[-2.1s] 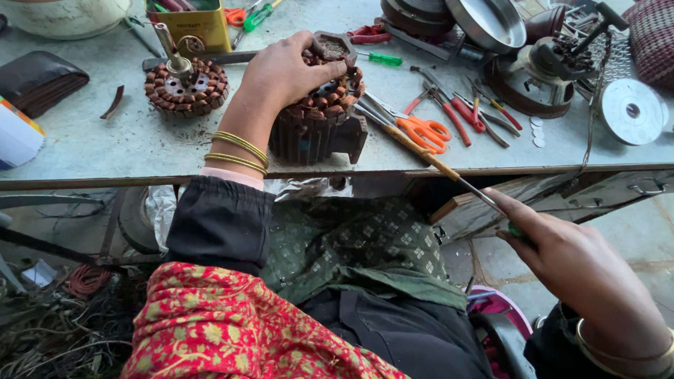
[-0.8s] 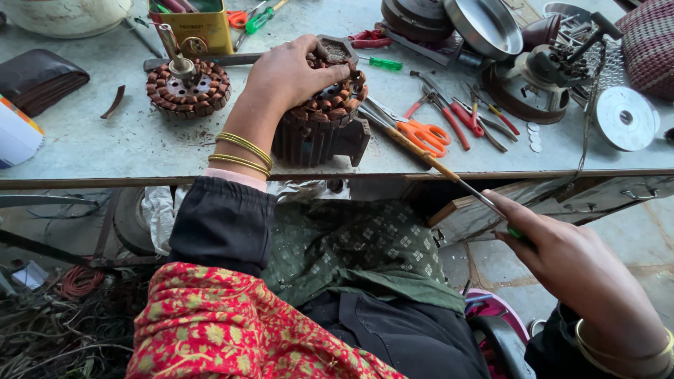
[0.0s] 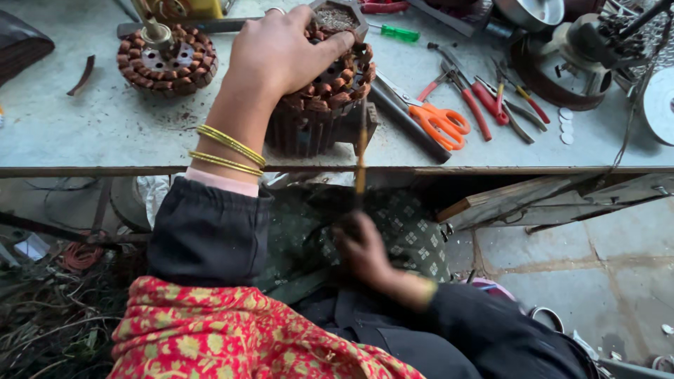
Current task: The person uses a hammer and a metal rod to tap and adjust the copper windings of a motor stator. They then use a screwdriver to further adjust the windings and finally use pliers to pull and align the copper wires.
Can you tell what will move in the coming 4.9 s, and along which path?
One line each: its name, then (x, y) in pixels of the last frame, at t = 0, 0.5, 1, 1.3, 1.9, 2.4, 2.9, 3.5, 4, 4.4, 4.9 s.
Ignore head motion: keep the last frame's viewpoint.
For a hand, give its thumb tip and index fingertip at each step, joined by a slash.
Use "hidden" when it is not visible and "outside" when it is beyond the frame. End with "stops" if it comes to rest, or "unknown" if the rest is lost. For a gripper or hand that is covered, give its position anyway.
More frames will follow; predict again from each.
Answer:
long screwdriver with green handle and yellow sleeve: (360, 174) (377, 181) (413, 182) (419, 175) (441, 169) (357, 173) (349, 172) (373, 170) (315, 154) (367, 192) (404, 181)
copper-wound stator without upright shaft: (326, 74) (322, 65) (323, 56) (322, 54) (327, 57) (317, 58) (315, 53) (316, 60) (316, 62) (316, 58) (320, 52)
left hand: (354, 41)/(306, 20) (347, 36)/(302, 15) (338, 25)/(290, 14) (337, 26)/(286, 15) (362, 30)/(290, 17) (352, 48)/(297, 18) (347, 40)/(293, 17) (351, 25)/(290, 18) (352, 32)/(290, 15) (343, 45)/(295, 22) (333, 29)/(279, 13)
right hand: (335, 233)/(338, 222) (372, 244)/(374, 223) (433, 251)/(441, 207) (447, 248)/(452, 202) (479, 251)/(477, 185) (348, 228)/(347, 205) (335, 230)/(339, 209) (372, 235)/(379, 211) (271, 197)/(275, 184) (366, 252)/(367, 228) (421, 256)/(428, 209)

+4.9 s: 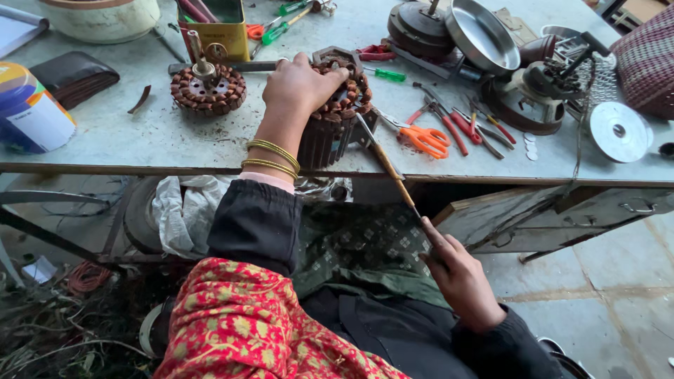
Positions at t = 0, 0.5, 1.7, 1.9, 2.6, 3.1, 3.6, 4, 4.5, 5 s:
long screwdriver with green handle and yellow sleeve: (404, 193) (409, 187) (364, 195) (383, 210) (405, 207) (440, 196) (444, 196) (442, 194) (437, 189) (381, 186)
copper-wound stator without upright shaft: (333, 92) (334, 89) (330, 92) (332, 88) (337, 93) (349, 93) stops
dark ribbed motor housing: (324, 143) (324, 143) (324, 143) (329, 140) (331, 151) (345, 147) stops
left hand: (345, 74)/(300, 63) (344, 73)/(300, 61) (338, 72)/(295, 62) (342, 71)/(295, 59) (353, 85)/(317, 59) (358, 78)/(313, 59) (359, 78)/(313, 61) (359, 78)/(313, 60) (360, 79)/(311, 57) (354, 74)/(306, 58)
right hand: (422, 258)/(426, 216) (441, 256)/(437, 207) (366, 253)/(374, 215) (398, 274)/(399, 236) (433, 273)/(428, 229) (482, 272)/(468, 216) (482, 271)/(470, 211) (480, 271)/(468, 211) (475, 264)/(460, 206) (376, 241)/(386, 209)

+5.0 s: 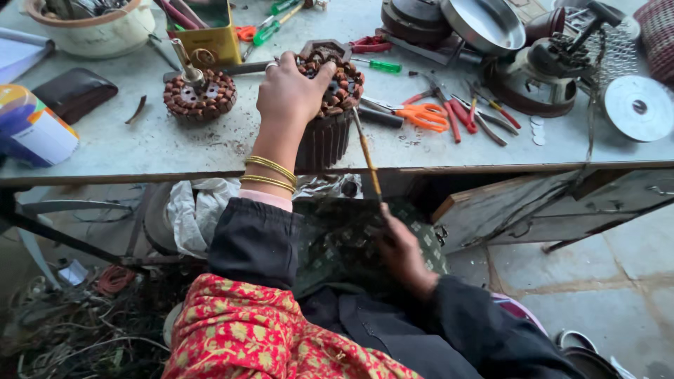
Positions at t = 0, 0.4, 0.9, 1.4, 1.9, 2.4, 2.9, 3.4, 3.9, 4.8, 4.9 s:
long screwdriver with green handle and yellow sleeve: (374, 179) (426, 171) (413, 179) (380, 188) (450, 150) (398, 184) (391, 187) (445, 169) (451, 152) (347, 196) (360, 194)
copper-wound stator without upright shaft: (326, 86) (320, 97) (324, 94) (326, 94) (329, 89) (327, 95) (331, 93) (338, 91) (337, 89) (340, 94) (339, 96)
left hand: (334, 66)/(285, 53) (342, 84)/(292, 53) (348, 72)/(328, 57) (342, 71)/(317, 54) (345, 68)/(323, 51) (347, 60)/(315, 52) (348, 67)/(315, 46) (350, 64)/(321, 49) (352, 57)/(325, 51) (350, 51)/(330, 46) (350, 53)/(332, 47)
right hand: (372, 235)/(379, 202) (474, 237)/(452, 187) (443, 245)/(437, 199) (378, 250)/(388, 214) (518, 219)/(490, 163) (406, 240)/(406, 212) (381, 240)/(382, 227) (478, 225)/(475, 196) (494, 202)/(493, 181) (299, 238)/(301, 237) (317, 239)/(320, 241)

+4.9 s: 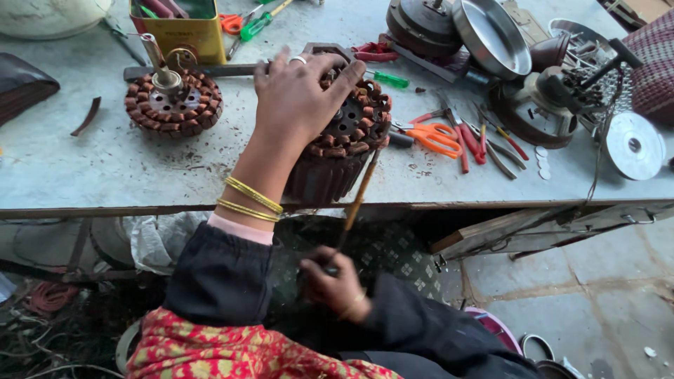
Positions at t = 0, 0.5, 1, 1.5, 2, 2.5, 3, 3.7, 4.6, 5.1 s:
long screwdriver with green handle and yellow sleeve: (352, 216) (394, 217) (422, 223) (431, 220) (439, 210) (339, 211) (413, 235) (456, 224) (381, 212) (376, 214)
left hand: (364, 72)/(338, 58) (367, 88)/(324, 65) (362, 72)/(308, 52) (374, 103)/(350, 76) (380, 97)/(350, 78) (370, 94)/(345, 81) (375, 91)/(335, 69) (376, 86)/(344, 62) (364, 121)/(355, 73) (362, 113)/(357, 72)
right hand: (303, 264)/(306, 266) (399, 286)/(391, 269) (430, 292)/(432, 277) (457, 280)/(464, 254) (481, 273)/(484, 259) (300, 255)/(303, 248) (425, 304)/(432, 272) (492, 296)/(491, 244) (375, 251)/(373, 248) (371, 257)/(369, 251)

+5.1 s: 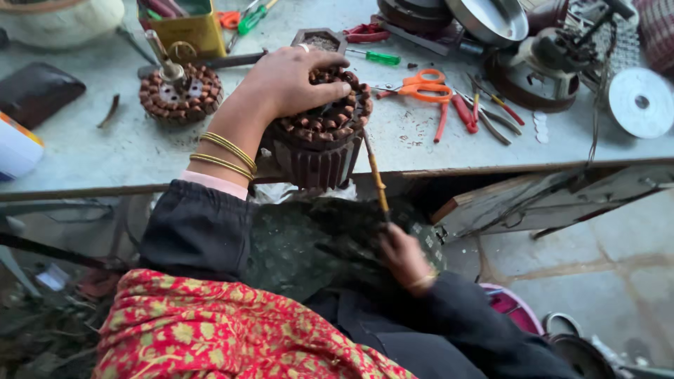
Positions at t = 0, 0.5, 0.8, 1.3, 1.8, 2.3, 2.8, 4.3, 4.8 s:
long screwdriver with green handle and yellow sleeve: (381, 195) (455, 175) (442, 180) (440, 190) (409, 189) (346, 186) (375, 191) (384, 191) (388, 188)
left hand: (346, 92)/(342, 53) (359, 81)/(338, 51) (354, 151)/(327, 48) (346, 160)/(329, 59) (354, 76)/(334, 61) (342, 85)/(334, 60) (338, 78)/(326, 55) (356, 92)/(318, 58) (356, 93)/(322, 58)
right hand: (378, 237)/(376, 231) (523, 241)/(504, 193) (478, 232)/(476, 197) (480, 244)/(476, 207) (430, 250)/(432, 211) (325, 219)/(326, 222) (387, 250)/(390, 231) (409, 262)/(410, 235) (419, 259)/(423, 229)

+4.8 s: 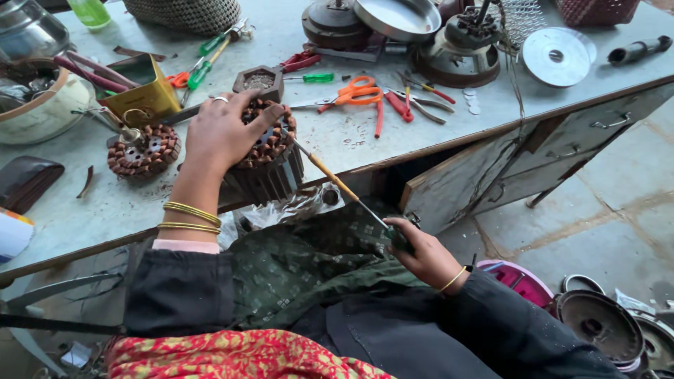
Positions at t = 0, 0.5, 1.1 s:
long screwdriver with green handle and yellow sleeve: (347, 191) (370, 185) (409, 82)
copper-wound stator without upright shaft: (258, 134) (265, 132) (275, 130)
left hand: (282, 113)/(254, 90) (302, 160)/(252, 99) (301, 163)/(271, 102)
right hand: (390, 250)/(388, 221) (422, 238)/(419, 201) (504, 63)/(481, 14)

